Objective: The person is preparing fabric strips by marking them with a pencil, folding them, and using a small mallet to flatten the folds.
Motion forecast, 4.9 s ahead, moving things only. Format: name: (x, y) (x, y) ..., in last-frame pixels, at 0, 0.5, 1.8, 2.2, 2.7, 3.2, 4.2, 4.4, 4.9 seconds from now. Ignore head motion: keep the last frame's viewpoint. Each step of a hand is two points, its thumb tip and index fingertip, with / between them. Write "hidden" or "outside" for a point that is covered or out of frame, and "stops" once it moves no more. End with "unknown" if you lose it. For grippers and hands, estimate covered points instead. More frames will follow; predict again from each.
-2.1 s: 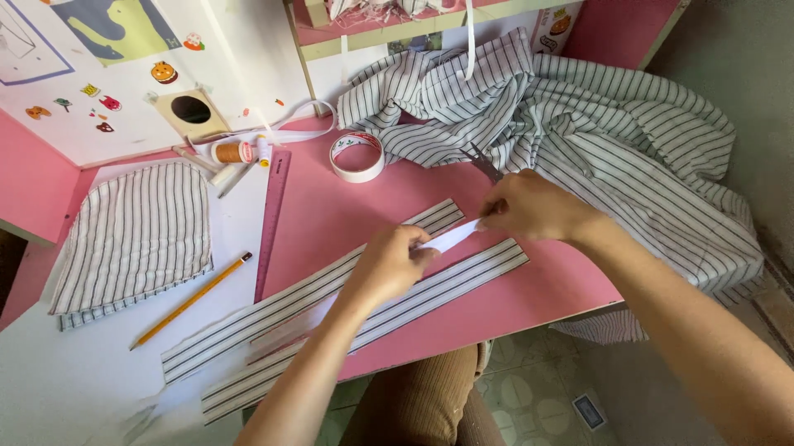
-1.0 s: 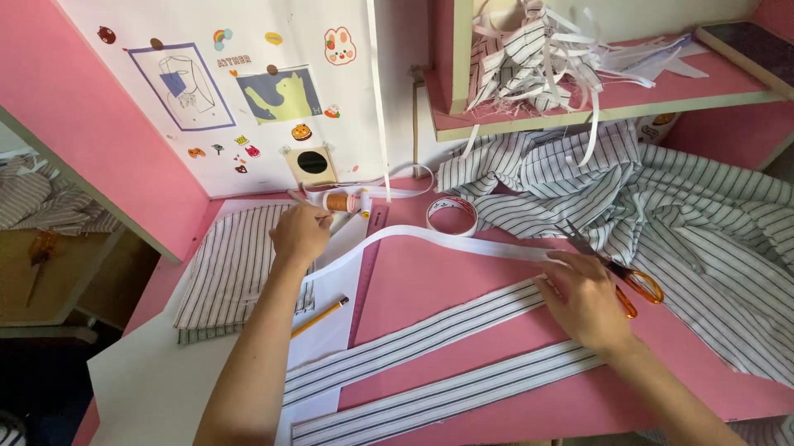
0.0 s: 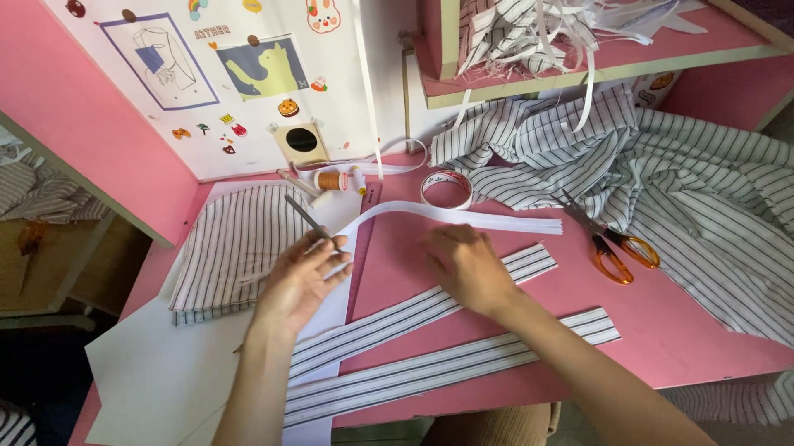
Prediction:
thin metal punch tool: (313, 224) (271, 252) (596, 269) (597, 268) (601, 270) (603, 270) (607, 273) stops
small white mallet: (305, 190) (303, 186) (723, 295) (717, 266) (642, 272) stops
left hand: (332, 244)/(330, 232) (293, 239)/(302, 232) (608, 292)/(613, 298) (610, 288)/(609, 287) (613, 284)/(613, 286) (612, 286)/(610, 288) (617, 289)/(614, 292) stops
right hand: (426, 257)/(421, 250) (317, 197)/(309, 193) (720, 281)/(728, 264) (713, 279)/(689, 265) (625, 317)/(654, 269) (623, 314)/(653, 265) (622, 315)/(649, 266) stops

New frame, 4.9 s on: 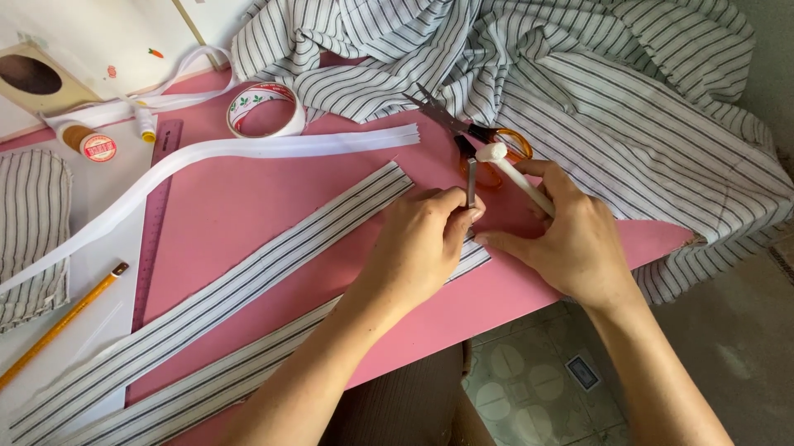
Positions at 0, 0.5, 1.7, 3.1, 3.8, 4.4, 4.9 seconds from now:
thin metal punch tool: (471, 192) (471, 191) (471, 191) (487, 200) (484, 205) (471, 194) (476, 195)
small white mallet: (516, 176) (517, 175) (517, 173) (573, 136) (656, 101) (524, 160) (532, 154)
left hand: (475, 209)/(470, 218) (477, 208)/(467, 222) (474, 208)/(465, 223) (477, 220)/(477, 230) (476, 225)/(476, 233) (478, 210)/(482, 214) (476, 214)/(484, 217)
right hand: (480, 240)/(518, 169) (480, 240)/(518, 169) (482, 239)/(518, 167) (592, 111)/(629, 155) (637, 100)/(672, 149) (553, 126)/(547, 216) (574, 126)/(557, 204)

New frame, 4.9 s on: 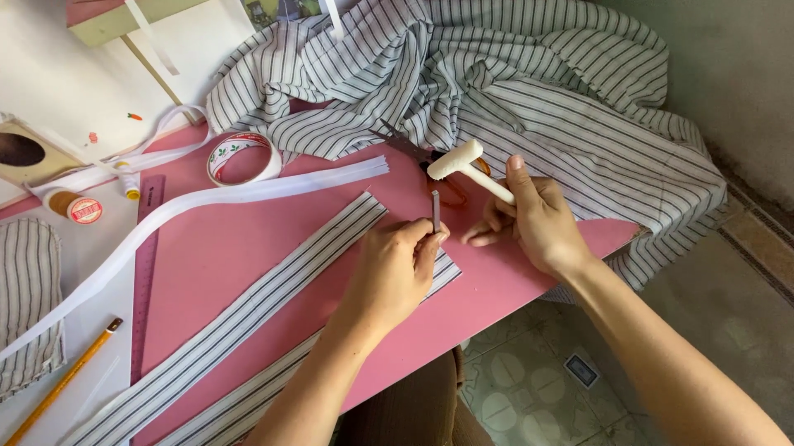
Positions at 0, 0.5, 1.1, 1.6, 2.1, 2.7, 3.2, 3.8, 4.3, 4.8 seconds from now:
small white mallet: (479, 177) (479, 178) (545, 108) (562, 97) (476, 173) (454, 194) (451, 198) (450, 200) (448, 201) (463, 166)
left hand: (439, 235)/(447, 237) (438, 236)/(445, 237) (436, 242)/(440, 251) (435, 244)/(440, 248) (438, 246)/(442, 250) (430, 230)/(438, 232) (437, 236)/(441, 240) (435, 237)/(443, 241) (434, 239)/(442, 243) (432, 247)/(438, 251)
right hand: (510, 151)/(507, 219) (510, 152)/(508, 219) (556, 108)/(573, 145) (561, 128)/(573, 151) (530, 125)/(547, 160) (468, 189)/(486, 243) (469, 183)/(489, 241) (470, 185)/(490, 241) (470, 185)/(487, 244) (518, 121)/(556, 182)

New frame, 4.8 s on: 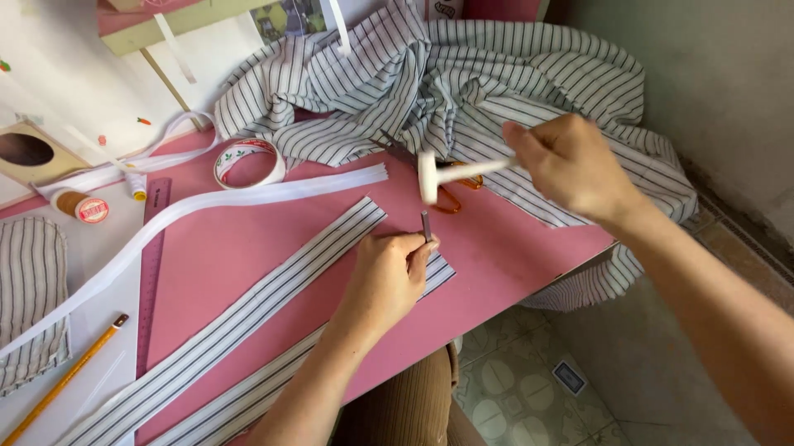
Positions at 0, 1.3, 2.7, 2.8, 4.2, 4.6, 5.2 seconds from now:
thin metal punch tool: (427, 232) (426, 228) (425, 234) (424, 235) (411, 219) (419, 222) (367, 219)
small white mallet: (459, 172) (456, 175) (464, 161) (541, 110) (462, 192) (470, 151) (418, 180)
left hand: (429, 247)/(435, 251) (430, 244)/(433, 250) (425, 250)/(433, 256) (427, 253)/(430, 255) (419, 239)/(428, 239) (428, 241)/(434, 242) (356, 237)/(359, 243)
right hand: (509, 133)/(542, 187) (481, 162)/(470, 219) (521, 107)/(543, 171) (558, 64)/(581, 129) (495, 164)/(491, 229) (447, 251)/(482, 213) (423, 265)/(459, 216)

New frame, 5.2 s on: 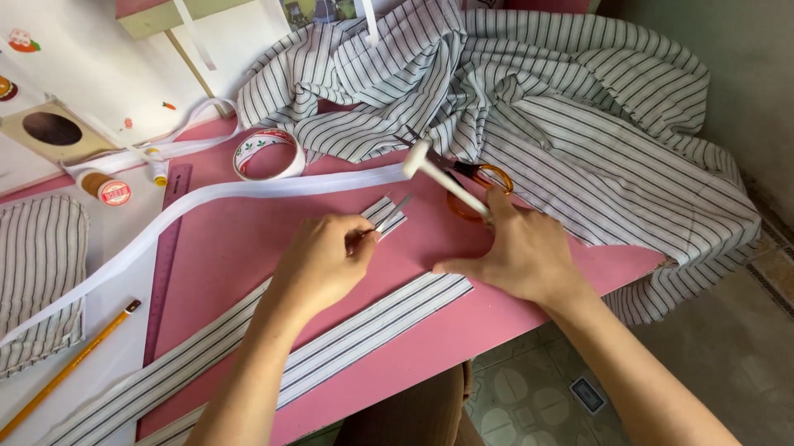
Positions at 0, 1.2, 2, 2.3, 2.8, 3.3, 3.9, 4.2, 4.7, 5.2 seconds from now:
thin metal punch tool: (386, 218) hidden hidden hidden (374, 259) (369, 258) (378, 225) (371, 231) (257, 225) (289, 194)
small white mallet: (443, 180) (456, 166) (449, 170) (449, 172) (449, 176) (446, 187) (442, 198) (433, 207) (428, 205) (427, 204)
striped fabric strip: (298, 372) outside outside outside (187, 430) (218, 406) (252, 384) stops
left hand: (373, 237)/(375, 244) outside/(336, 376) unknown
right hand: (442, 272)/(485, 221) (482, 201)/(507, 207) (477, 208)/(500, 210) (476, 208)/(501, 211) (474, 216)/(500, 217) (475, 221)/(494, 214) (469, 228)/(485, 217) (452, 243)/(473, 226) (454, 237)/(466, 199) (465, 235)/(471, 213)

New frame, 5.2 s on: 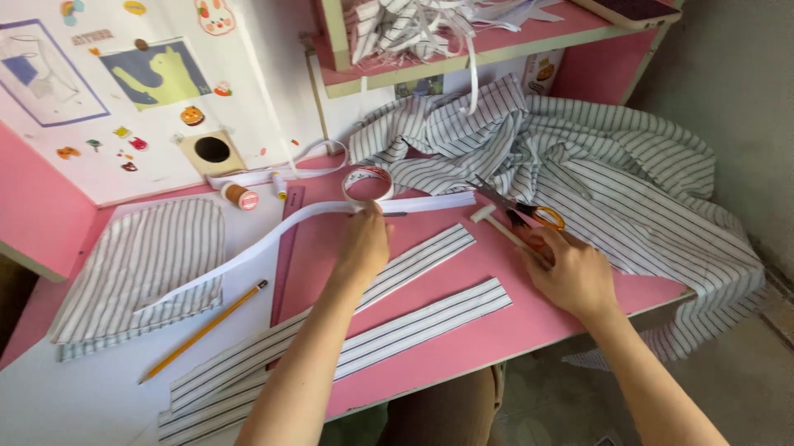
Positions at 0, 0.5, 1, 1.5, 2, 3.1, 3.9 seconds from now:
thin metal punch tool: (385, 214) (384, 217) (476, 226) (495, 242) (495, 245) (496, 245) (501, 255)
left hand: (390, 225)/(377, 223) (371, 231)/(372, 237) (478, 239)/(492, 234) (500, 251)/(500, 259) (501, 254)/(500, 259) (503, 255)/(503, 261) (501, 266)/(502, 270)
right hand: (530, 255)/(535, 238) (508, 303)/(508, 272) (503, 302)/(496, 274) (502, 305)/(503, 273) (503, 307)/(505, 267) stops

